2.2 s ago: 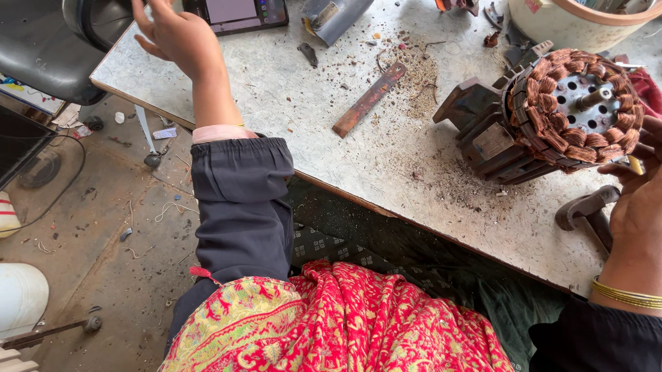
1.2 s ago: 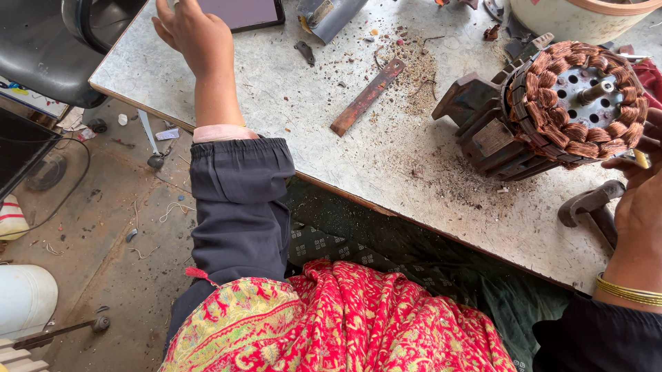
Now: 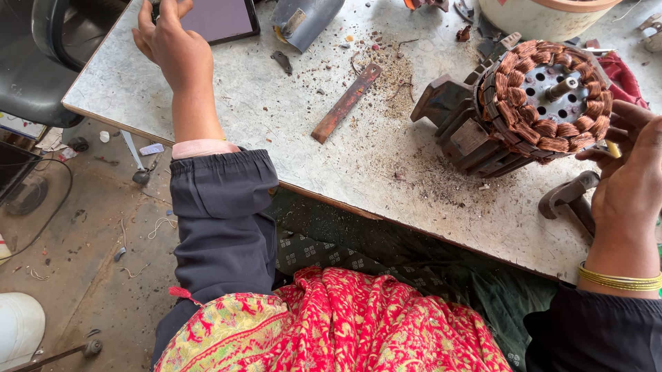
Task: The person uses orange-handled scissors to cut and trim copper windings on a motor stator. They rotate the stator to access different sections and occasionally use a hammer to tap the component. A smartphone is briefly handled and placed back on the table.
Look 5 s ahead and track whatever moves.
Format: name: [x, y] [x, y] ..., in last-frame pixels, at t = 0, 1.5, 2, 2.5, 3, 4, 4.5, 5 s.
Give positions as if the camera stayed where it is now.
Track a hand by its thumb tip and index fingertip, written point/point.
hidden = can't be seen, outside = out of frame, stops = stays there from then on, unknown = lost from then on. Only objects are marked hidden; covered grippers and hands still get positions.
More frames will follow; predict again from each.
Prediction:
black smartphone: [212, 18] [215, 19] [213, 20] [214, 21] [223, 21] [217, 18] [184, 27] [189, 29]
left hand: [175, 30]/outside [190, 36]/outside [187, 33]/outside [187, 34]/[191, 5] [202, 32]/outside [201, 36]/outside [262, 24]/outside [267, 26]/outside
right hand: [661, 133]/[611, 122] [654, 134]/[609, 123] [651, 133]/[609, 124] [649, 133]/[609, 123] [646, 131]/[603, 123] [653, 136]/[604, 124] [639, 128]/[605, 119] [637, 128]/[604, 119]

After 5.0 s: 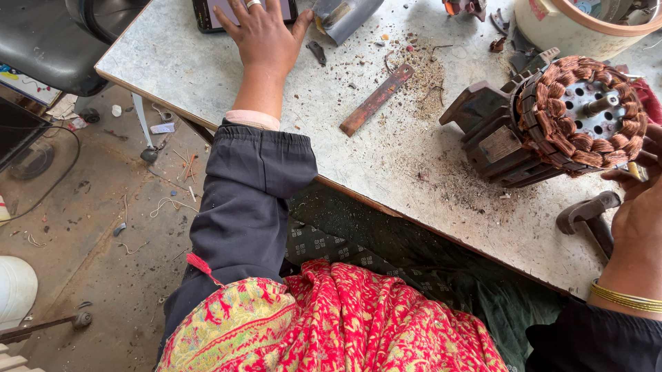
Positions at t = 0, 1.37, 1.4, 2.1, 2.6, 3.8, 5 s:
black smartphone: [233, 10] [235, 9] [235, 9] [255, 5] stops
left hand: [309, 15]/outside [302, 15]/outside [302, 15]/outside [283, 17]/outside [284, 25]/outside [210, 50]/[223, 1] [220, 29]/[207, 2]
right hand: outside/[638, 142] outside/[648, 141] outside/[648, 141] outside/[645, 142] outside/[649, 143] outside/[648, 143] outside

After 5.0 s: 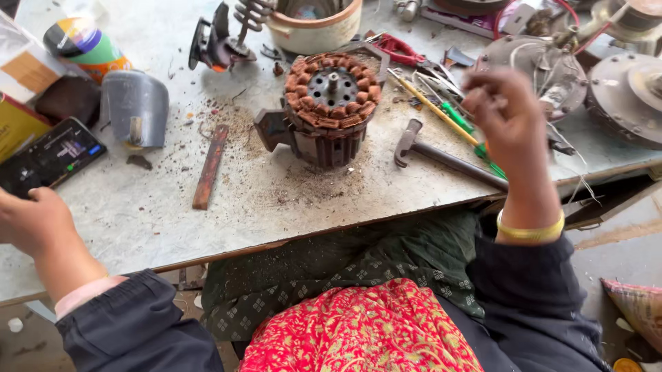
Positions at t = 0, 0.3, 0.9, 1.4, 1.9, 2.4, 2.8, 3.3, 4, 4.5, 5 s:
long screwdriver with yellow shaft and green handle: [455, 126] [455, 126] [457, 130] [487, 142] [486, 112] [490, 175] [496, 189] [510, 177] [405, 197] [441, 198] [494, 144]
left hand: [37, 200]/[6, 187] [86, 169]/[45, 143] [331, 66]/[332, 40] [371, 70]/[381, 43] [379, 73]/[378, 58] [332, 84]/[338, 57] [338, 82]/[343, 56] [343, 82]/[345, 56] [341, 80]/[340, 61] [317, 90]/[321, 42] [338, 185]/[331, 158]
right hand: [467, 99]/[467, 83] [449, 169]/[459, 152] [472, 166]/[478, 152] [507, 177]/[523, 169] [510, 157]/[519, 156] [535, 236]/[533, 205] [554, 253]/[553, 217] [570, 231]/[569, 193] [410, 261]/[412, 234] [464, 261]/[469, 233] [530, 192]/[533, 169]

